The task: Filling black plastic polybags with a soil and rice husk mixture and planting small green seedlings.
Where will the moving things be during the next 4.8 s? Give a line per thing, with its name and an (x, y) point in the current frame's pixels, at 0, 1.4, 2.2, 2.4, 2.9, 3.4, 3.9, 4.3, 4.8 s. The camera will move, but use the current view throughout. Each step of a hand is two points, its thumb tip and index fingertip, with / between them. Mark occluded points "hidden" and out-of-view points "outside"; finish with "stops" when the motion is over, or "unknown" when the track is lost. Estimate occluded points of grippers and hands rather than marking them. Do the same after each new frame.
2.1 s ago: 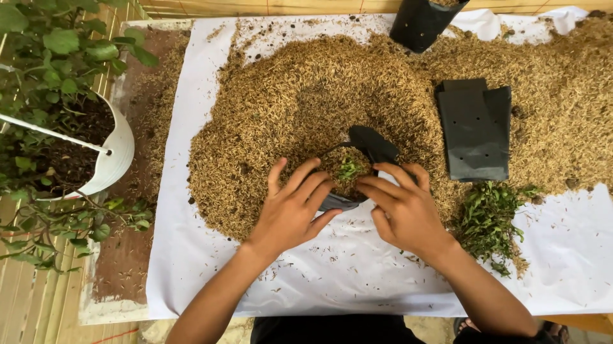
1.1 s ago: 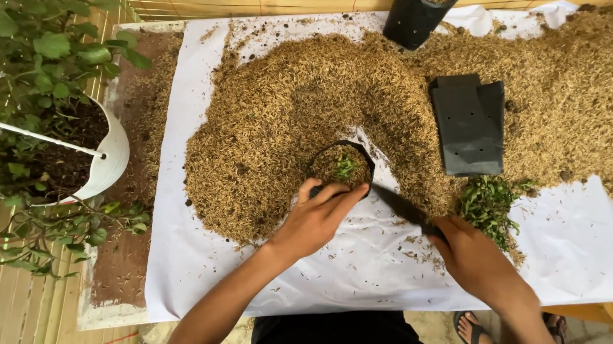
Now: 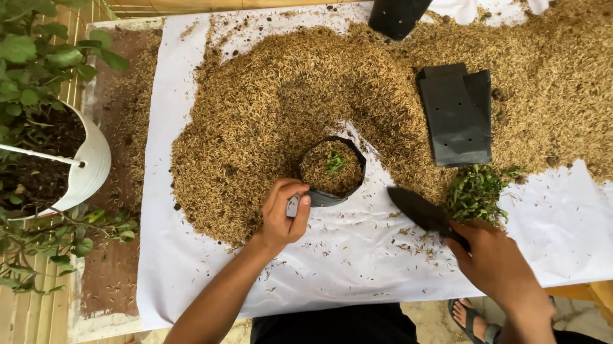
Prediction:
black garden trowel: (427, 215) (377, 129) (378, 157) (371, 158) (360, 160) stops
left hand: (308, 195)/(307, 186) (320, 197)/(312, 164) (330, 203)/(322, 160) (335, 199)/(327, 152) (336, 225)/(324, 183) (342, 205)/(323, 157) (332, 213)/(309, 166) (340, 207)/(320, 161) (342, 206)/(325, 156)
right hand: (453, 243)/(448, 228) (407, 142)/(397, 121) (395, 175)/(401, 160) (387, 161)/(378, 143) (366, 207)/(339, 190) (359, 172)/(341, 162) (366, 191)/(345, 176) (372, 194)/(345, 178) (355, 171)/(336, 162)

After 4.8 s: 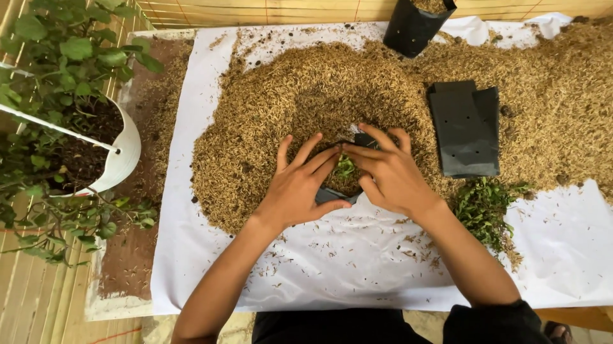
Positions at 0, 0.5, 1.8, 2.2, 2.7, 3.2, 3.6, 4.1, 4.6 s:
black garden trowel: (367, 142) (367, 142) (375, 145) (357, 130) (377, 139) (381, 156) (375, 154) stops
left hand: (352, 204)/(338, 158) (335, 212)/(325, 190) (334, 208)/(314, 153) (334, 210)/(311, 152) (335, 202)/(309, 148) (343, 209)/(337, 167) (349, 206)/(338, 159) (346, 218)/(334, 187) (332, 194)/(323, 184)
right hand: (365, 172)/(348, 163) (370, 201)/(346, 192) (397, 166)/(399, 153) (374, 143)/(369, 132) (410, 149)/(404, 134) (403, 184)/(406, 173) (380, 176)/(361, 157) (374, 201)/(353, 184) (391, 182)/(374, 177)

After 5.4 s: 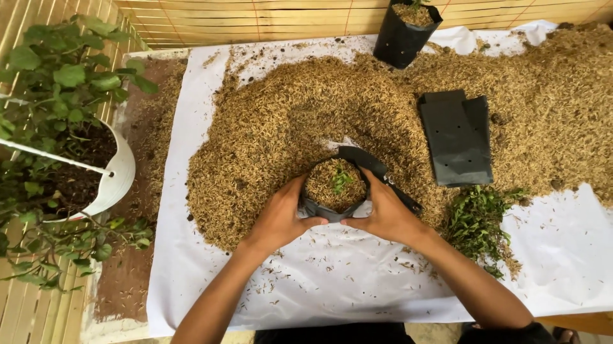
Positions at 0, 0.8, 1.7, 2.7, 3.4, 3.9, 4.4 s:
black polybag with seedling: (335, 188) (362, 11) (353, 37) (356, 59) stops
black plastic polybag: (458, 140) (458, 140) (458, 140) (447, 145) (341, 203) (339, 206) (326, 192)
left hand: (323, 223)/(308, 176) (351, 45)/(347, 6) (347, 64)/(333, 36) (343, 223)/(351, 222) (336, 219)/(323, 195) (314, 198)/(309, 196) (327, 210)/(323, 212)
right hand: (342, 225)/(358, 167) (372, 47)/outside (381, 57)/(387, 24) (456, 168)/(476, 160) (371, 193)/(367, 203) (378, 211)/(368, 207) (337, 264)/(336, 231)

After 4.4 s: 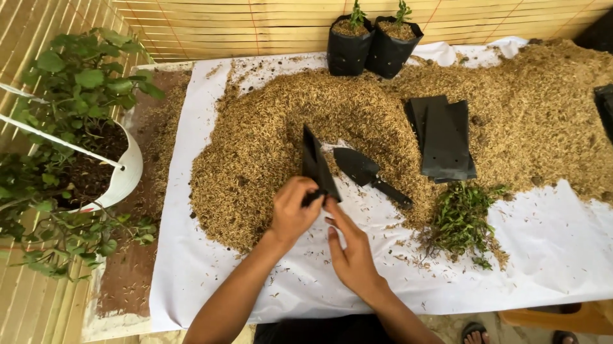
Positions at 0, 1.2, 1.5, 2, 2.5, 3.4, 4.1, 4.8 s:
black plastic polybag: (319, 168) (366, 216) (365, 226) (372, 228) (383, 220) (369, 233) (344, 211) (340, 210)
left hand: (320, 186)/(317, 186) (333, 185)/(332, 192) (332, 188)/(328, 195) (336, 201)/(336, 195) (339, 201)/(342, 199) (335, 200)/(338, 196) (307, 202)/(311, 202) (329, 212)/(328, 209)
right hand: (330, 233)/(328, 199) (360, 230)/(349, 230) (363, 237)/(352, 238) (362, 236)/(353, 239) (361, 228)/(355, 232) (344, 212)/(345, 219) (345, 209)/(350, 217) (341, 213)/(339, 222)

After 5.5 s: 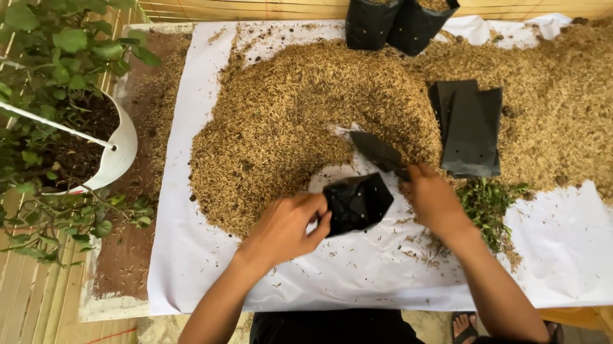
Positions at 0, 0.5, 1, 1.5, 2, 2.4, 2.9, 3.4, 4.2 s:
black garden trowel: (386, 158) (358, 147) (337, 177) (343, 166) (407, 46) (325, 23) (282, 44) (292, 22) (297, 24)
black plastic polybag: (355, 204) (322, 253) (302, 300) (335, 244) (357, 208) (364, 199) (359, 191) (350, 192) (345, 186)
left hand: (327, 215)/(321, 220) (302, 287)/(299, 289) (283, 328)/(270, 331) (310, 261)/(307, 259) (327, 227)/(334, 219) (330, 210)/(336, 206) (327, 206)/(337, 203) (323, 212)/(332, 206) (319, 201)/(328, 195)
right hand: (408, 185)/(409, 170) (383, 161)/(379, 160) (365, 188)/(356, 188) (366, 176)/(362, 172) (451, 67)/(441, 41) (359, 30)/(361, 19) (302, 49)/(284, 48) (328, 14)/(313, 10) (338, 20)/(315, 9)

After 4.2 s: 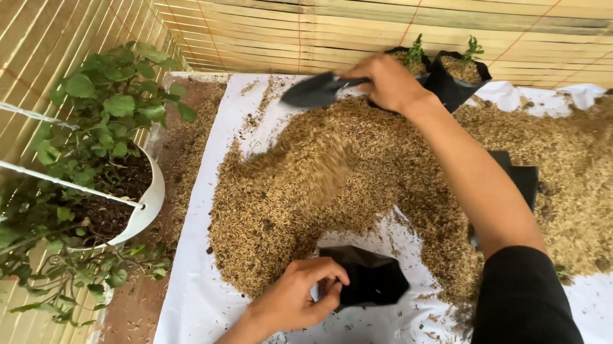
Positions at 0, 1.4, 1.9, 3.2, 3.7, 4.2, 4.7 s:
black garden trowel: (322, 89) (396, 255) (426, 276) (400, 328) (440, 268) outside outside
black plastic polybag: (365, 277) (357, 288) (346, 280) (345, 283) (345, 281) (341, 275) (333, 274)
left hand: (336, 291)/(346, 286) (336, 299)/(327, 293) (329, 277)/(323, 248) (323, 298)/(323, 249) (325, 283)/(321, 261) (324, 246)/(319, 244) (314, 255)/(308, 256)
right hand: (364, 85)/(341, 74) (419, 256)/(415, 230) (441, 281)/(437, 263) (441, 278)/(413, 260) (458, 281)/(462, 266) (378, 295)/(361, 294) (394, 294)/(370, 291)

